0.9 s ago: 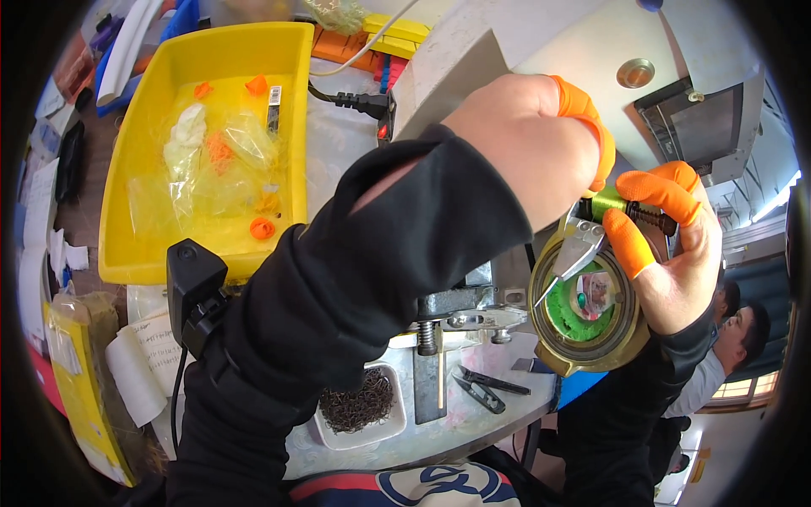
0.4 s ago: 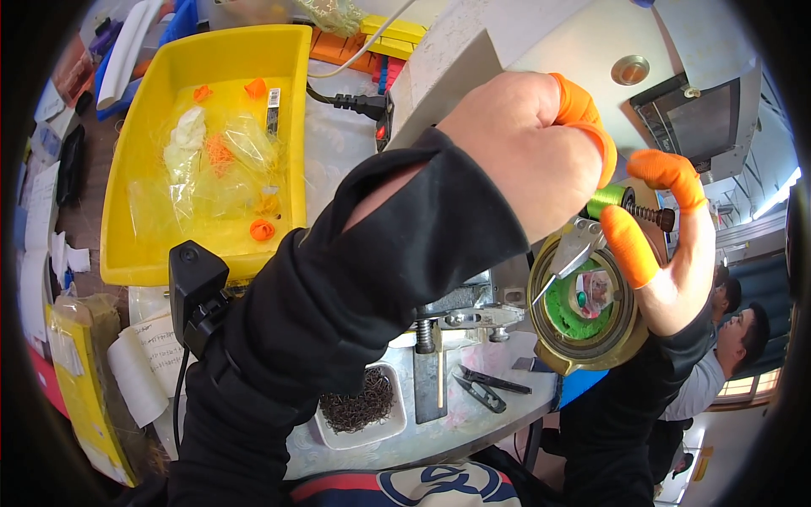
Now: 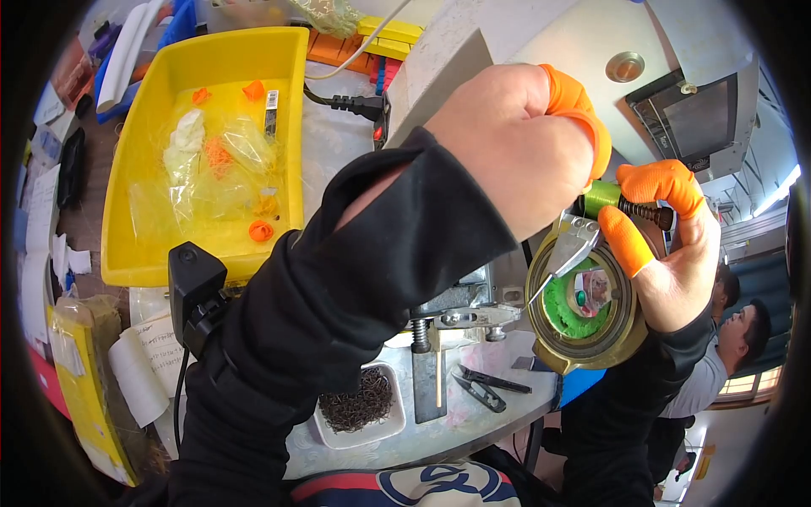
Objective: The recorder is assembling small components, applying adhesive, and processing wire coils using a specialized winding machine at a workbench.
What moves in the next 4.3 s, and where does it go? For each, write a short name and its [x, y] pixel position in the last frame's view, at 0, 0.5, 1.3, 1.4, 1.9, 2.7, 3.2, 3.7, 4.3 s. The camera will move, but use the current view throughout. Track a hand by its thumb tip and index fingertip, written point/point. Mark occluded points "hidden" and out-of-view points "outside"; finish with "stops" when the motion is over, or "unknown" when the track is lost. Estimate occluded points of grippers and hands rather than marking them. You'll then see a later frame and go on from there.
thin green thread strand: hidden hidden hidden hidden hidden [616, 168] [650, 156] [662, 114] [594, 107]
left hand: [574, 143]/[589, 172] [579, 134]/[592, 171] [600, 123]/[613, 123] [601, 110]/[615, 100] [592, 7]/[605, 6] [531, 73]/[569, 58] [480, 121]/[552, 75] outside unknown
right hand: [612, 221]/[633, 187] [616, 231]/[639, 218] [609, 204]/[630, 178] [609, 206]/[629, 180] [613, 225]/[632, 197] [615, 218]/[639, 187] [626, 218]/[644, 190] [616, 219]/[637, 181] [613, 222]/[637, 183]

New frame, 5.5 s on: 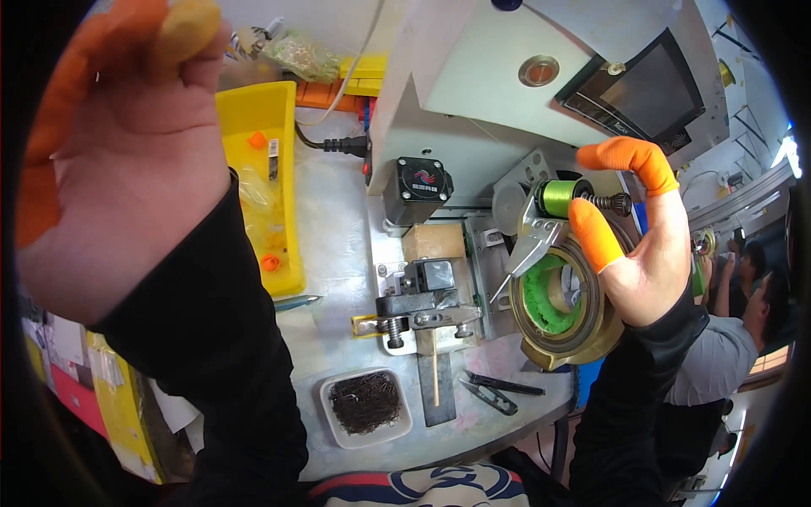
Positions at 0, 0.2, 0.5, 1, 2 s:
left hand: [60, 100]/[111, 18] [90, 111]/[133, 15] unknown
right hand: [590, 215]/[613, 165] [586, 206]/[625, 170] [601, 219]/[622, 185] [577, 209]/[594, 181] [604, 215]/[603, 191]

